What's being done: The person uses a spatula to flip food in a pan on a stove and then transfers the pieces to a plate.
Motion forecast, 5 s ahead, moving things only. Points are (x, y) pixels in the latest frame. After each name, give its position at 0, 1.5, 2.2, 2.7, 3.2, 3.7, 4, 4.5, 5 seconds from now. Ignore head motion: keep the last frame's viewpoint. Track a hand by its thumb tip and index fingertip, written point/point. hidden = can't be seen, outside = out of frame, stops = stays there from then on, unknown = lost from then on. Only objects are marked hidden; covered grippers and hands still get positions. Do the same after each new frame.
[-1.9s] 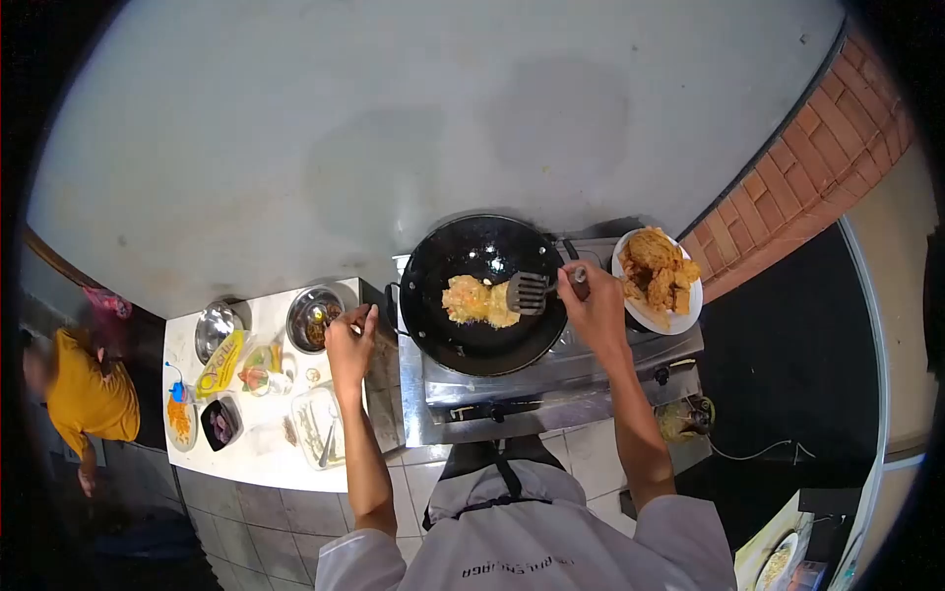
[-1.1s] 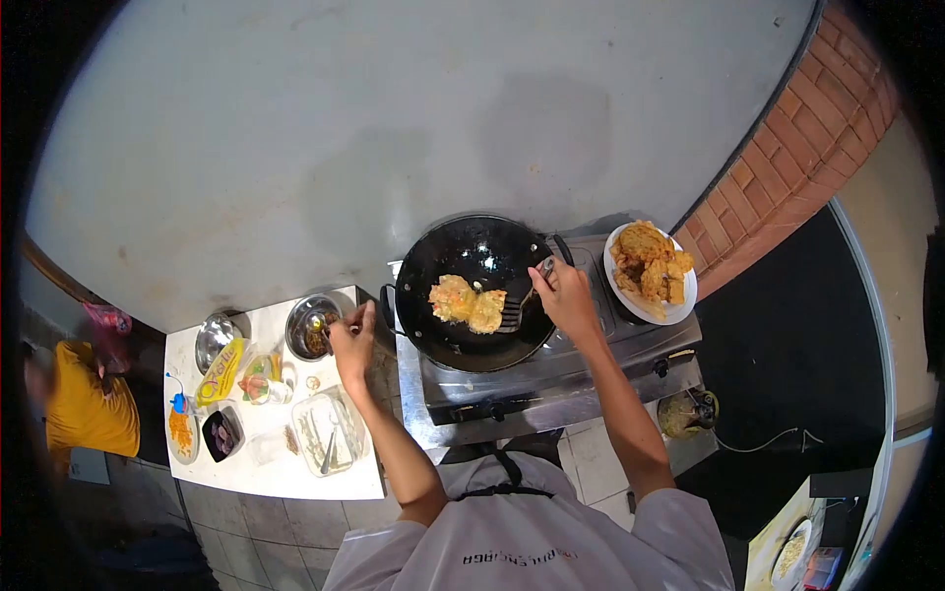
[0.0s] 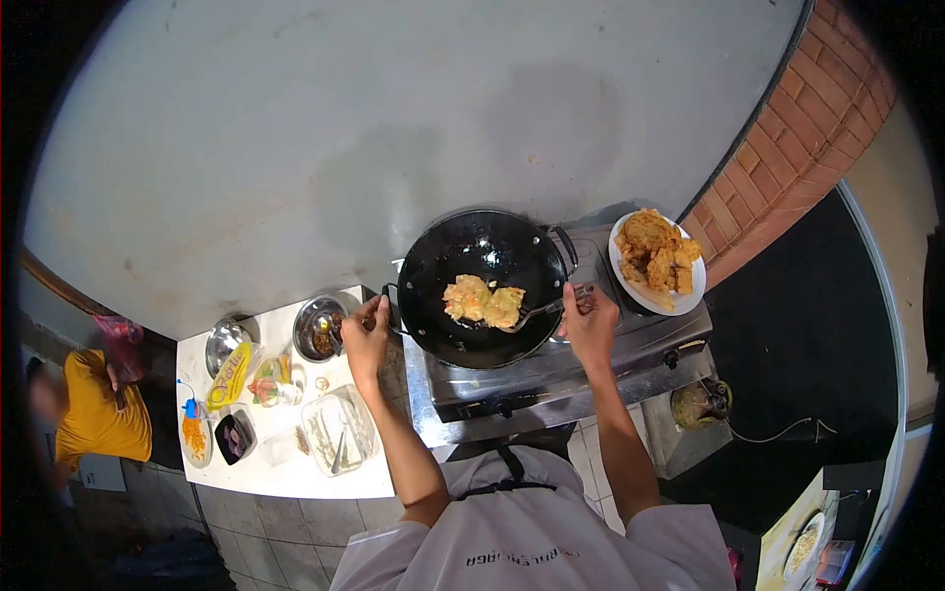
slotted metal spatula: (546, 309) (568, 282) (569, 274) (576, 262) (547, 275) (543, 275) (535, 282) stops
small vegetable fritter: (503, 307) (517, 266) (517, 256) (519, 266) (504, 282) (505, 281) (500, 283) (482, 277) (487, 276)
round vegetable fritter: (468, 297) (468, 297) (468, 297) (468, 297) (468, 297) (468, 297) (468, 297) (450, 305) (469, 313)
right hand: (567, 286)/(567, 299) (618, 265)/(612, 279) (624, 255)/(619, 266) (635, 247)/(626, 261) (573, 267)/(579, 271) (544, 281)/(557, 270) (537, 270)/(552, 274) (552, 269)/(556, 283) (530, 283)/(542, 281)

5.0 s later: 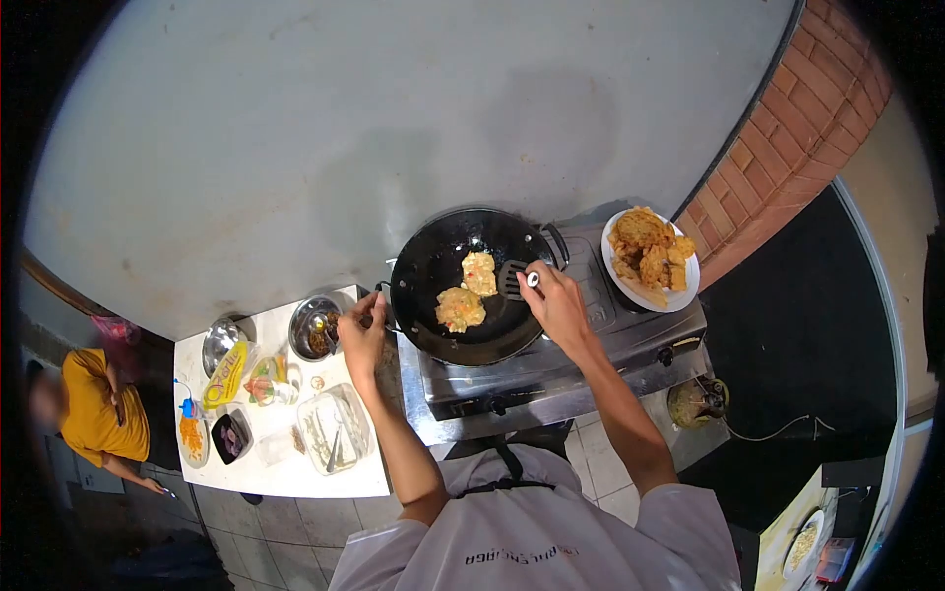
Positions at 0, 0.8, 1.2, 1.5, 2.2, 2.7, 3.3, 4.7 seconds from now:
slotted metal spatula: (521, 281) (511, 276) (509, 268) (481, 245) (491, 273) (483, 284) (486, 286) (524, 266)
small vegetable fritter: (478, 273) (466, 267) (467, 262) (439, 271) (443, 280) (448, 278) (457, 276) (442, 295)
round vegetable fritter: (459, 309) (457, 309) (462, 306) (470, 304) (479, 310) (479, 310) (479, 310) (486, 317)
left hand: (383, 295)/(376, 294) (372, 297)/(364, 296) (370, 297)/(361, 295) (371, 298)/(364, 298) (372, 296)/(365, 295) (368, 297)/(360, 295) (373, 293)/(364, 291) (354, 328)/(347, 322)
right hand: (521, 279)/(533, 277) (518, 260)/(526, 271) (514, 245)/(530, 258) (487, 221)/(503, 232) (512, 245)/(518, 267) (506, 263)/(513, 275) (502, 275)/(506, 285) (525, 239)/(538, 244)

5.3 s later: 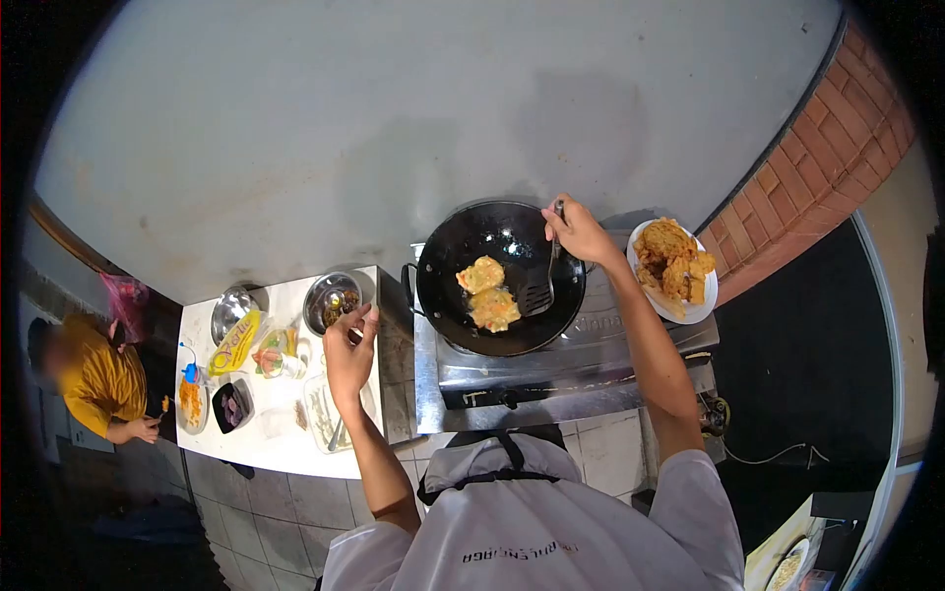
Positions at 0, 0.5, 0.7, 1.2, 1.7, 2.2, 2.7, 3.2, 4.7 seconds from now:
slotted metal spatula: (549, 269) (546, 270) (531, 278) (528, 278) (519, 282) (504, 282) (527, 268) (524, 274) (513, 302)
round vegetable fritter: (493, 309) (494, 306) (478, 304) (475, 300) (467, 294) (459, 279) (488, 272) (494, 278) (478, 301)
left hand: (377, 312)/(367, 305) (381, 306)/(370, 301) (379, 306)/(368, 301) (384, 307)/(374, 300) (381, 306)/(371, 299) (382, 306)/(373, 299) (381, 307)/(371, 300) (383, 308)/(374, 299) (389, 277)/(380, 276)
right hand: (544, 209)/(553, 214) (545, 212)/(550, 218) (544, 226)/(545, 231) (556, 238)/(555, 243) (546, 253)/(543, 258) (541, 262)/(539, 264) (553, 248)/(556, 246) (529, 265)/(533, 262) (557, 283)/(555, 294)

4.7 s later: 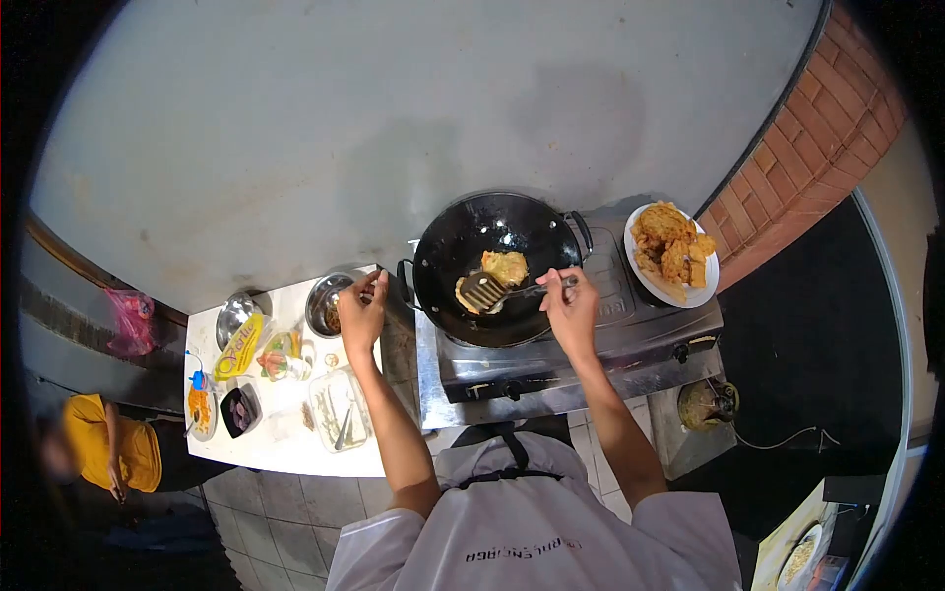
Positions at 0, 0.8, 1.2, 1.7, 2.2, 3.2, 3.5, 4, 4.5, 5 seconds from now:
slotted metal spatula: (508, 293) (510, 292) (521, 285) (518, 297) (520, 295) (540, 270) (548, 262) (529, 280) stops
small vegetable fritter: (505, 267) (505, 267) (505, 267) (505, 267) (505, 267) (531, 243) (527, 248) (515, 256) stops
left hand: (385, 274)/(376, 273) (379, 277)/(372, 277) (378, 280)/(371, 278) (381, 281)/(373, 281) (388, 287)/(380, 286) (412, 303)/(400, 303) (412, 303)/(401, 301) (408, 299)/(393, 293) (403, 289)/(388, 284) (401, 286)/(393, 291)
right hand: (552, 271)/(550, 282) (538, 283)/(543, 283) (553, 279)/(557, 278) (547, 285)/(550, 286) (545, 284)/(550, 283) (553, 264)/(558, 259) (565, 257)/(568, 253) (549, 274)/(552, 271) stops

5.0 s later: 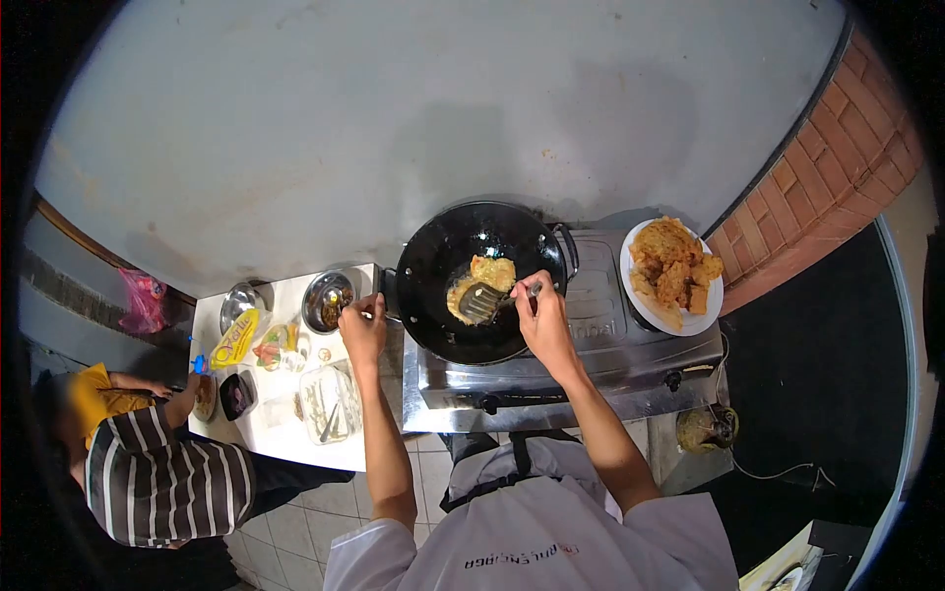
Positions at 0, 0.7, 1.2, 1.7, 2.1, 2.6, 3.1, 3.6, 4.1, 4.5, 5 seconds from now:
slotted metal spatula: (501, 300) (501, 301) (500, 303) (528, 287) (535, 285) (537, 285) (510, 301) (498, 308) stops
right hand: (520, 288)/(524, 288) (518, 288)/(524, 286) (515, 293)/(521, 291) (552, 278)/(555, 279) (549, 276)/(554, 276) (550, 280)/(556, 277) (528, 290)/(533, 289) (519, 292)/(524, 291) stops

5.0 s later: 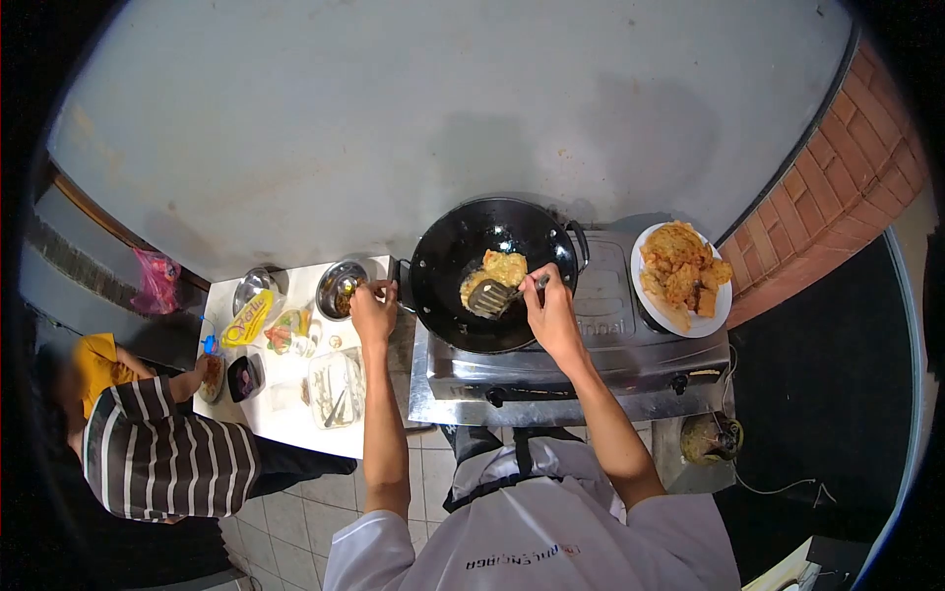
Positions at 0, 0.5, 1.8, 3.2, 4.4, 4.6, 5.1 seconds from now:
slotted metal spatula: (509, 295) (511, 296) (547, 239) (531, 262) (520, 269) stops
right hand: (528, 280)/(534, 278) (526, 281)/(533, 278) (558, 241)/(556, 237) (544, 256)/(548, 254) (538, 260)/(544, 262) (536, 261)/(544, 259) (529, 260)/(533, 272)

